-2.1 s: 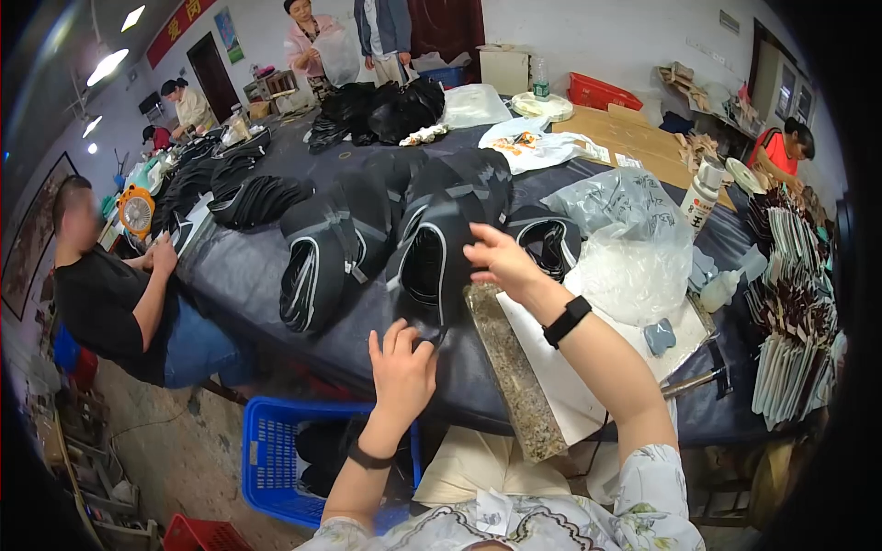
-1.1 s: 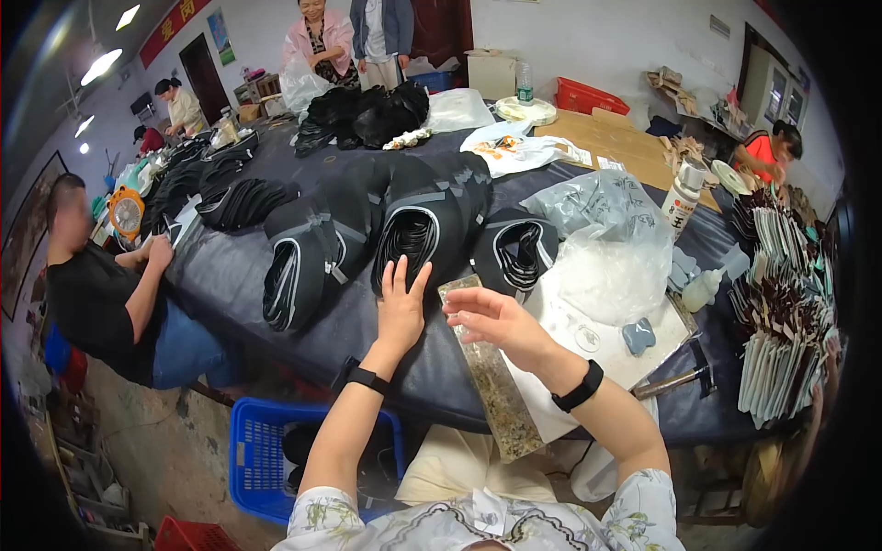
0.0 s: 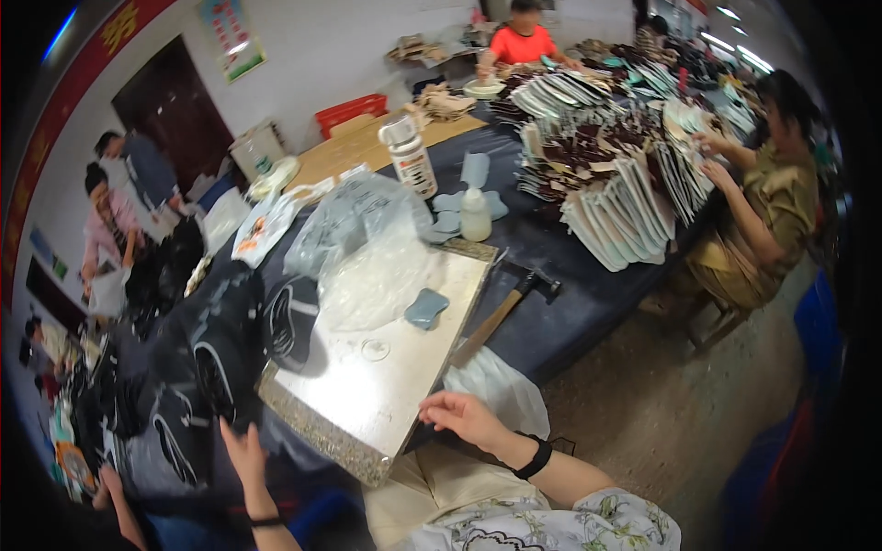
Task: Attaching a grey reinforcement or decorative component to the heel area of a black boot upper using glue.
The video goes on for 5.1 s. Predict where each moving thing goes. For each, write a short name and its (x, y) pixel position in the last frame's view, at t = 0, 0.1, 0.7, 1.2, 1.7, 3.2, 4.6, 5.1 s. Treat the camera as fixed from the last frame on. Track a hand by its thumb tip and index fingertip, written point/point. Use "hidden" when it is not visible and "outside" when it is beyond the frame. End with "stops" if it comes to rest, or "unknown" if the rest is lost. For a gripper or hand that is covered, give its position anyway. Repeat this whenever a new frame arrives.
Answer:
grey heel patch: (426, 309) (426, 309) (426, 309) (426, 309) (426, 309) (408, 316) (421, 337) (408, 348)
left hand: (246, 434)/(219, 420) (253, 467)/(231, 457) (348, 505)/(353, 503) (334, 499)/(341, 498) (367, 500)/(376, 500) (328, 434)/(325, 410) (117, 272)/(118, 245) (115, 261)/(100, 243)
right hand: (429, 416)/(418, 412) (440, 444)/(427, 442) (497, 429)/(505, 424) (485, 457)/(489, 451) (522, 477)/(522, 470) (415, 296)/(418, 294) (424, 313)/(424, 319) (405, 319)/(407, 325)

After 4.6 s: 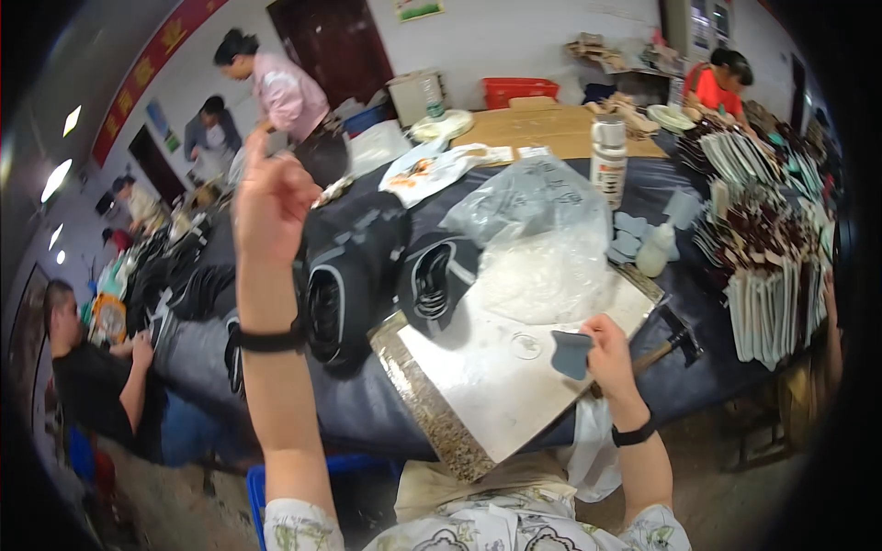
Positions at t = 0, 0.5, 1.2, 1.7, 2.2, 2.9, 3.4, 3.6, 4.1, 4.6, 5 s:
grey heel patch: (571, 354) (562, 363) (553, 382) (565, 393) (525, 429) (490, 416) (511, 395) (521, 390) (496, 399) (513, 402) (514, 402)
left hand: (266, 167)/(274, 138) (263, 154)/(245, 130) (188, 313)/(195, 271) (351, 302)/(353, 261) (511, 427)/(520, 424) (482, 402)/(490, 401) (495, 402)/(504, 391) (486, 409)/(491, 396) (465, 425)/(465, 411) (499, 414)/(503, 408) (498, 422)/(500, 416)
right hand: (584, 332)/(583, 338) (573, 333)/(573, 340) (567, 365)/(563, 367) (579, 371)/(575, 375) (598, 366)/(598, 363) (575, 466)/(573, 454) (533, 420)/(531, 420) (499, 394)/(499, 398) (481, 420)/(481, 421) (514, 410)/(515, 418) (511, 419)/(512, 424)

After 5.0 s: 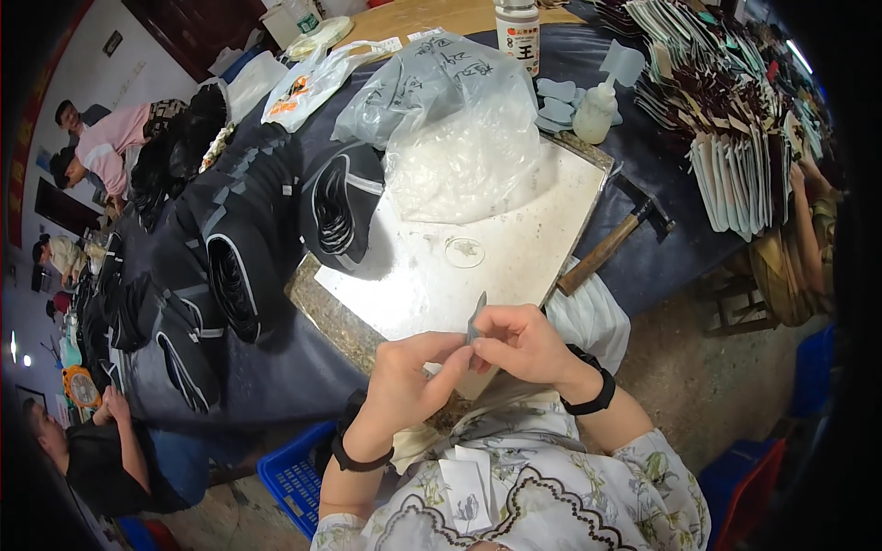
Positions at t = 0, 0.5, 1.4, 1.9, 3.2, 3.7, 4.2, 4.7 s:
grey heel patch: (474, 324) (471, 335) (722, 399) (486, 340) (483, 333) (488, 325) (411, 325) (418, 356)
black boot upper with grey trim: (340, 205) (340, 205) (340, 205) (340, 205) (331, 291) (328, 276) (336, 328) (344, 326)
left hand: (462, 353)/(462, 344) (423, 334)/(427, 336) (413, 462)/(344, 367) (372, 259)/(355, 208) (408, 326)/(396, 310) (398, 327)/(394, 312) (375, 364)/(379, 334) (392, 376)/(402, 348)
right hand: (476, 345)/(479, 351) (503, 327)/(499, 335) unknown

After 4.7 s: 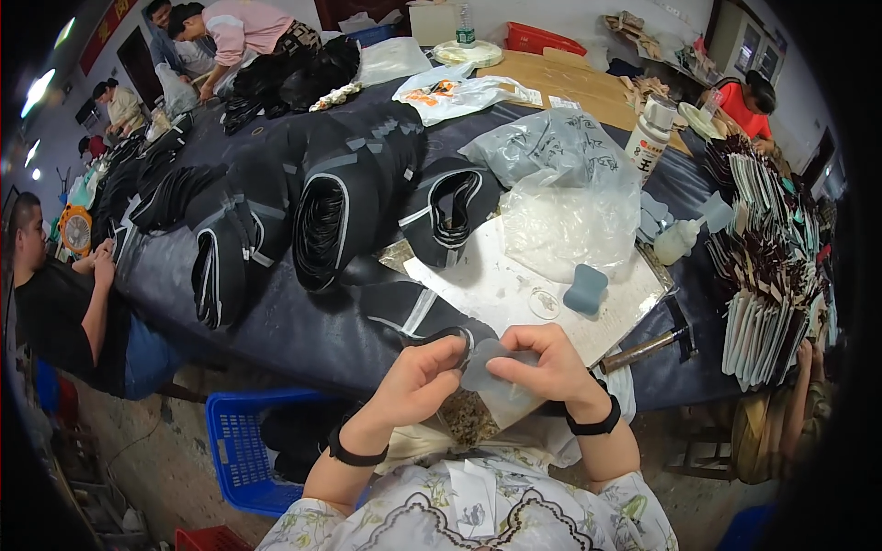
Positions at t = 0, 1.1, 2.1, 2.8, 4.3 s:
left hand: (455, 378)/(477, 357) (489, 367)/(480, 369) (488, 371)/(471, 383) (481, 366)/(465, 378) (417, 346)/(448, 368)

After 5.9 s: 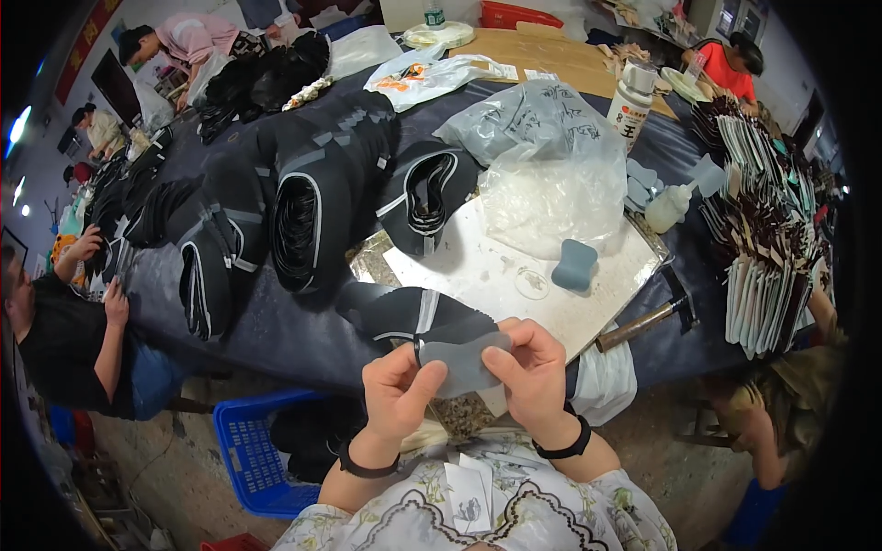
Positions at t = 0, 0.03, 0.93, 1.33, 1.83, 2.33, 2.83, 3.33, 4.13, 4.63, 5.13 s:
grey heel patch: (463, 364) (463, 362) (476, 375) (475, 330) (496, 309) (475, 321) (486, 318) (454, 324) (457, 354) (489, 381) (485, 393)
black boot upper with grey trim: (416, 317) (416, 317) (430, 320) (427, 302) (418, 315) (408, 331) (411, 328) (425, 327) (396, 337) (417, 333) (415, 333)
left hand: (449, 368)/(450, 359) (452, 367)/(453, 356) (470, 399)/(471, 375) (470, 363)/(474, 349) (477, 345)/(474, 341) (478, 351)/(479, 348) (470, 348)/(470, 343) (434, 333)/(439, 314) (446, 371)/(455, 342) (469, 387)/(481, 367) (481, 411)/(486, 398)
right hand: (487, 356)/(495, 351) (486, 356)/(494, 350) (492, 389)/(500, 322) (502, 334)/(504, 285) (525, 330)/(536, 314) (502, 349)/(502, 331) (512, 327)/(515, 322) (663, 295)/(654, 298) (549, 361)/(544, 353) (556, 404)/(562, 385) (480, 382)/(486, 378)

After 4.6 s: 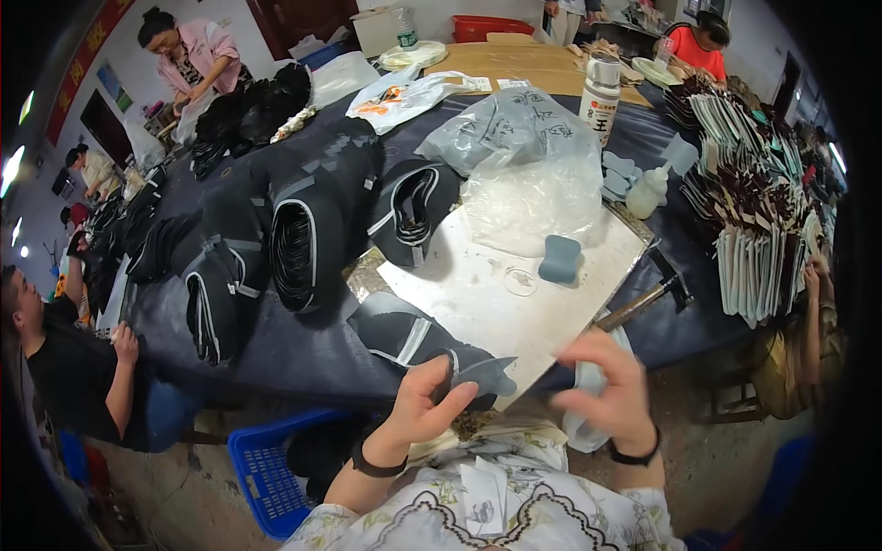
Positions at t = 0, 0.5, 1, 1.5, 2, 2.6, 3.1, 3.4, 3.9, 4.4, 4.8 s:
grey heel patch: (487, 377) (483, 389) (444, 340) (444, 347) (448, 356) (468, 373) (481, 378) (479, 368) (476, 388) (467, 370) (448, 361)
black boot upper with grey trim: (413, 339) (411, 338) (400, 332) (403, 334) (414, 331) (418, 334) (427, 336) (421, 332) (429, 327) (409, 335) (402, 338)
left hand: (468, 385)/(478, 365) (482, 407)/(486, 394) (435, 366)/(433, 338) (414, 360)/(432, 341) (421, 369)/(440, 346) (451, 393)/(460, 379) (471, 397)/(479, 381) (470, 376)/(471, 357) (448, 358)/(452, 389) (433, 334)/(453, 355) (412, 316)/(436, 336)
right hand: (554, 393)/(558, 374) (477, 378)/(482, 374) (498, 338)/(492, 346) (488, 345)/(488, 352) (496, 350)/(504, 336) (499, 349)/(497, 345) (507, 341)/(534, 294) (497, 344)/(505, 306) (479, 357)/(466, 366) (488, 361)/(493, 380) (469, 385)/(474, 394)

